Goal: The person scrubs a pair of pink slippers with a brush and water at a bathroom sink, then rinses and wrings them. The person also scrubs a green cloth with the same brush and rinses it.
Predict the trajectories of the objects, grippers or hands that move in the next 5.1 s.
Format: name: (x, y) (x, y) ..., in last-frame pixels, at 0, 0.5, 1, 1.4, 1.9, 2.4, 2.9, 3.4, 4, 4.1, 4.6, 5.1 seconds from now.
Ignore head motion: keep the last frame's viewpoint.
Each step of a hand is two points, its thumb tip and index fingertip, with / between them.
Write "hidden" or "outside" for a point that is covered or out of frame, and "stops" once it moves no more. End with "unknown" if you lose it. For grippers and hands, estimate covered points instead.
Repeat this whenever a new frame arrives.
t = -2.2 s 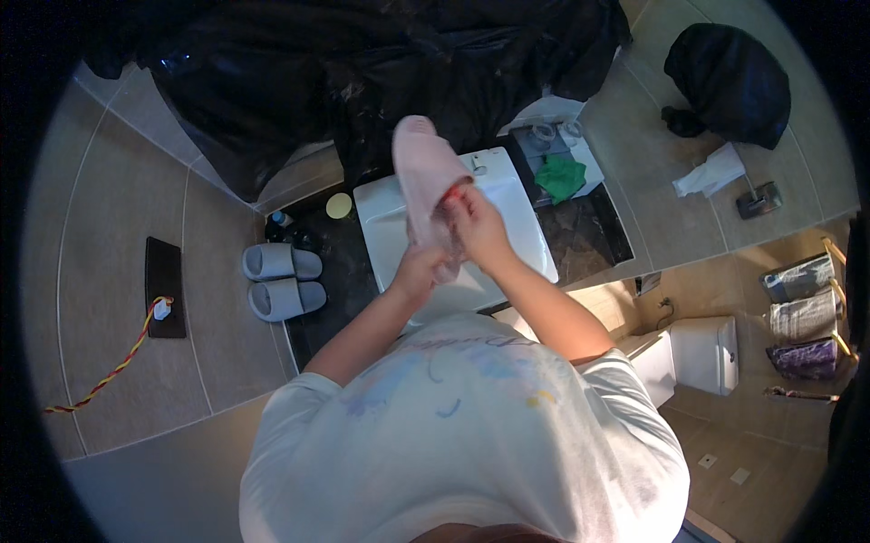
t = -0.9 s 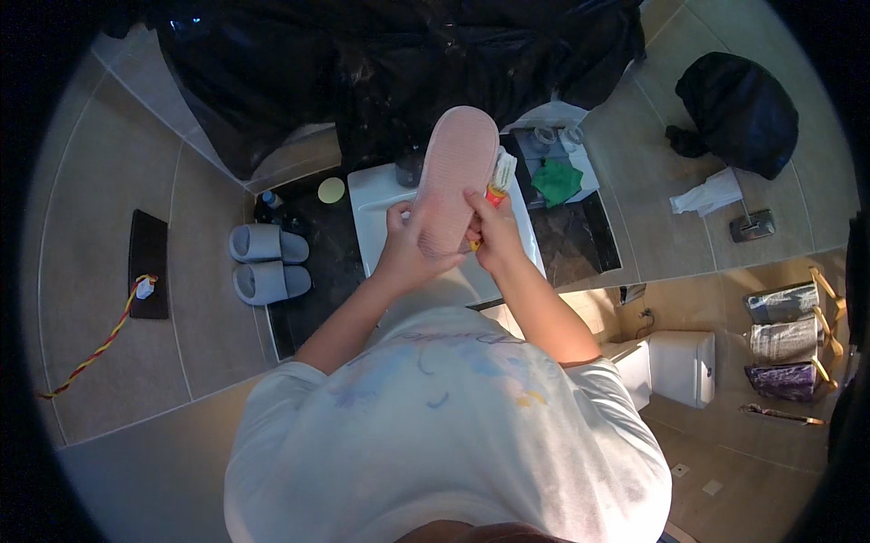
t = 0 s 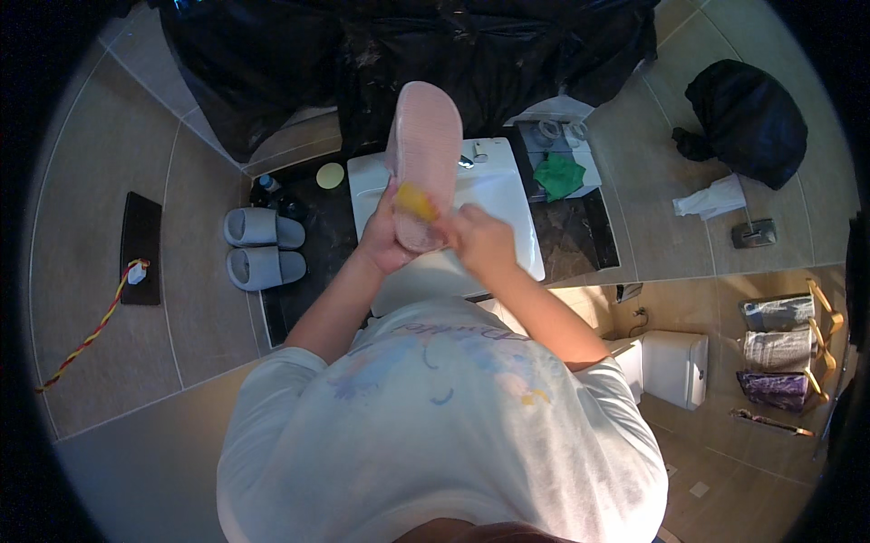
pink slipper: (424, 166) (424, 173) (396, 163) (428, 176) (433, 185) (430, 181) (443, 194) (433, 198) (433, 190) (444, 191) (418, 178) (434, 178)
yellow and red scrub brush: (434, 216) (448, 171) (444, 217) (458, 185) (426, 216) (433, 225) (450, 202) (456, 197) (484, 164) (493, 142) (475, 149) (489, 163)
left hand: (387, 180)/(426, 181) (390, 178)/(432, 180) (384, 177)/(409, 174) (416, 204)/(434, 195) (419, 255)/(435, 223) (422, 246)/(427, 219) (418, 262)/(434, 229) (412, 260)/(433, 225) (417, 260)/(436, 227) (424, 263)/(439, 229) (402, 233)/(397, 197) (402, 221)/(402, 191)
right hand: (444, 227)/(436, 197) (445, 194)/(446, 167) (446, 233)/(446, 201) (459, 200)/(459, 172) (440, 228)/(433, 197) (440, 242)/(432, 215) (459, 212)/(458, 184) (463, 214)/(459, 184) (477, 183)/(485, 151) (489, 153)/(498, 121) (480, 170)/(479, 133) (490, 182)/(490, 146)

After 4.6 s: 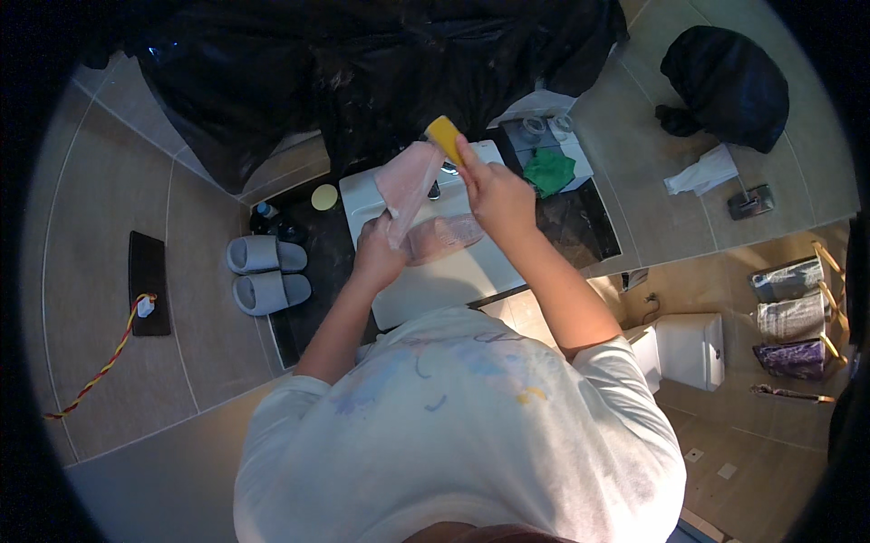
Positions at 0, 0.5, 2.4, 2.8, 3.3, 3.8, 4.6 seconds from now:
pink slipper: (408, 190) (423, 188) (419, 186) (403, 184) (366, 197) (401, 199) (388, 209)
yellow and red scrub brush: (457, 155) (473, 167) (433, 211) (411, 244) (438, 219) (432, 192) (417, 210)
left hand: (399, 245)/(390, 210) (396, 233)/(393, 204) (414, 239)/(419, 215) (386, 230)/(405, 202) (371, 206)/(383, 196) (389, 211)/(411, 206) (365, 214)/(394, 222)
right hand: (465, 175)/(459, 139) (476, 185)/(472, 151) (455, 217)/(444, 190) (422, 259)/(410, 230) (442, 240)/(434, 208) (440, 208)/(433, 179) (430, 224)/(421, 197)

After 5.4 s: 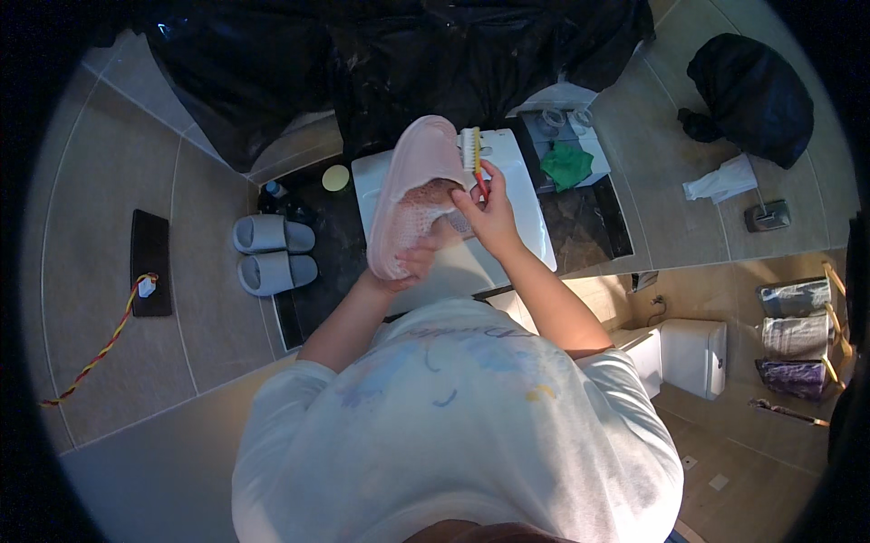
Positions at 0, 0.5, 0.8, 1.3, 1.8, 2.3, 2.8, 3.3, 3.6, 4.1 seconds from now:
pink slipper: (416, 194) (450, 204) (413, 200) (411, 219) (438, 230) (442, 224) (446, 230) (444, 236) stops
yellow and red scrub brush: (477, 171) (491, 172) (420, 208) (435, 222) (498, 199) (488, 158) (478, 206) (453, 214) (450, 206) (435, 200)
left hand: (402, 207)/(436, 216) (404, 203)/(410, 196) (403, 197)/(423, 190) (390, 215)/(416, 209) (444, 221)/(442, 221) (449, 206)/(445, 206) (455, 219)/(455, 219) (451, 225)/(449, 226) (458, 222)/(452, 224) (454, 233)/(452, 231)
right hand: (460, 196)/(480, 164) (483, 195)/(501, 157) (420, 230)/(426, 195) (438, 255)/(423, 224) (495, 204)/(492, 210) (481, 164)/(473, 163) (469, 210)/(463, 208) (454, 217)/(452, 221) (450, 210)/(454, 210) (434, 190)/(442, 199)

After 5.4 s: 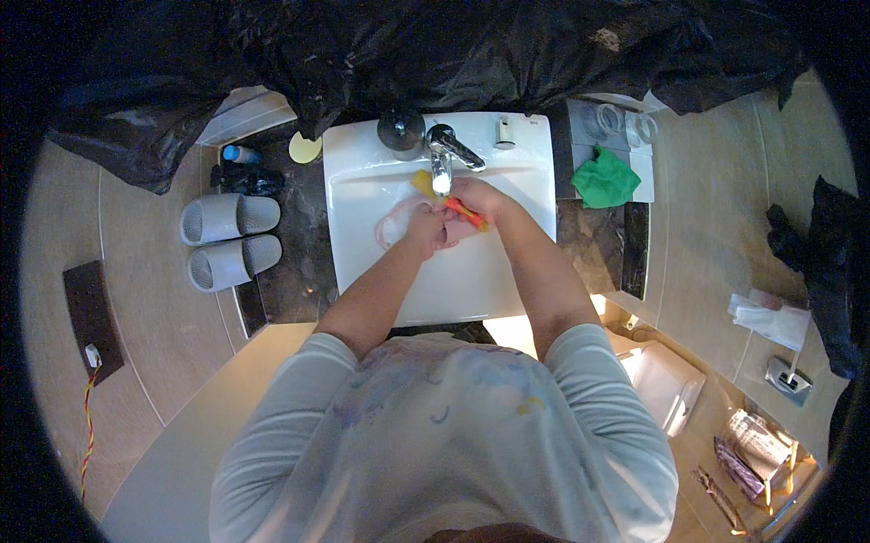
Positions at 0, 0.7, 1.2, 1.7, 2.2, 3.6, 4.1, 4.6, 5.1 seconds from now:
pink slipper: (435, 224) (435, 222) (441, 220) (443, 217) (439, 216) (460, 213) (454, 209) (451, 219) (438, 213)
yellow and red scrub brush: (450, 202) (434, 203) (491, 218) (538, 150) (511, 169) stops
left hand: (452, 210)/(447, 205) (451, 203)/(455, 205) (450, 200)/(446, 202) (452, 200)/(443, 204) (448, 197)/(453, 207) (457, 210)/(458, 199) (428, 223)/(428, 201) (421, 228)/(415, 214) (409, 199)/(399, 198)
right hand: (444, 188)/(436, 192) (421, 203)/(440, 206) (485, 220)/(489, 200) (536, 176)/(532, 148) (458, 217)/(459, 198) (470, 227)/(493, 201) (456, 229)/(485, 189) (484, 184)/(503, 173) (472, 195)/(484, 178)

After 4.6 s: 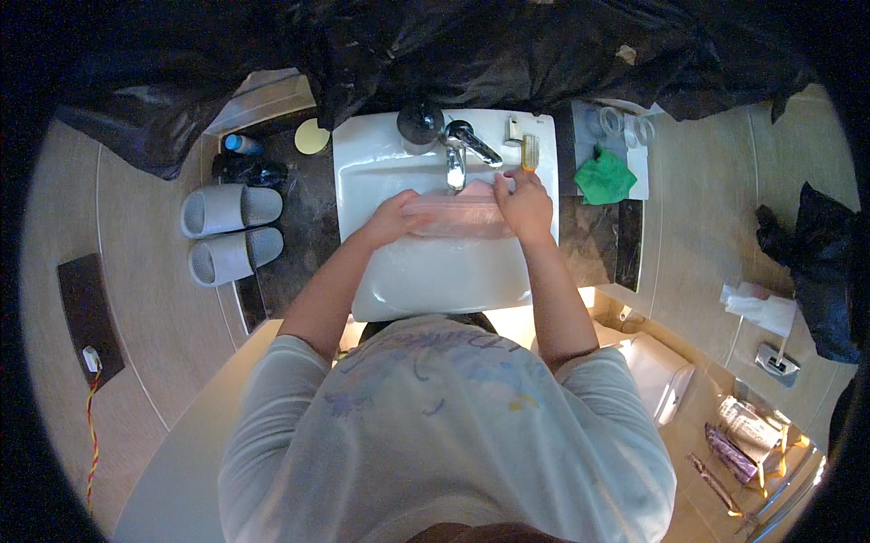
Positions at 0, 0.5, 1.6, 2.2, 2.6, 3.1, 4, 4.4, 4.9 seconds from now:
pink slipper: (459, 212) (444, 206) (431, 212) (465, 233) (496, 236) (498, 237) (451, 205) (462, 201) (440, 209)
left hand: (430, 220)/(423, 206) (414, 192)/(402, 190) (411, 217)/(398, 204) (479, 285)/(477, 231) (454, 219)/(454, 210) (473, 179)/(482, 186) (414, 183)/(403, 169) (443, 190)/(427, 173) (411, 211)/(394, 209)
right hand: (494, 179)/(510, 169) (479, 189)/(491, 174) (467, 178)/(471, 177) (457, 179)/(440, 188) (502, 206)/(480, 212) (520, 215)/(493, 210) (503, 203)/(504, 194) (503, 217)/(510, 198) (482, 207)/(485, 196)

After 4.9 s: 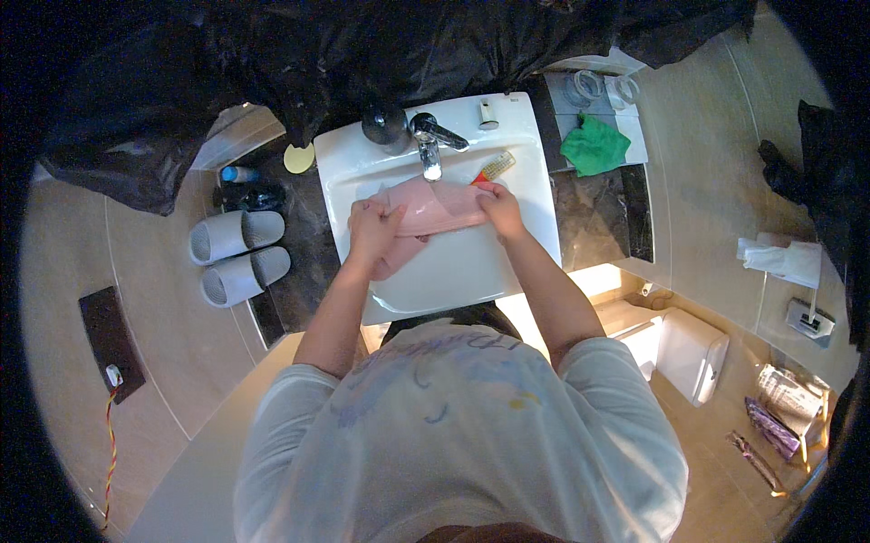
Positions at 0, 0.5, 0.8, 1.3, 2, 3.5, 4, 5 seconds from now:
pink slipper: (432, 206) (388, 204) (417, 189) (431, 203) (421, 209) (475, 204) (464, 197) (380, 202)
left hand: (402, 213)/(386, 213) (364, 230)/(355, 227) (392, 220)/(370, 197) (403, 226)/(374, 197) (407, 203)/(386, 177) (427, 184)/(427, 180) (411, 176)/(418, 183) (352, 199)/(352, 187)
right hand: (475, 198)/(478, 186) (443, 163)/(430, 165) (474, 167)/(469, 162) (482, 187)/(477, 182) (439, 249)/(448, 229) (510, 209)/(519, 203) (507, 194)/(512, 184) (440, 172)/(425, 180)

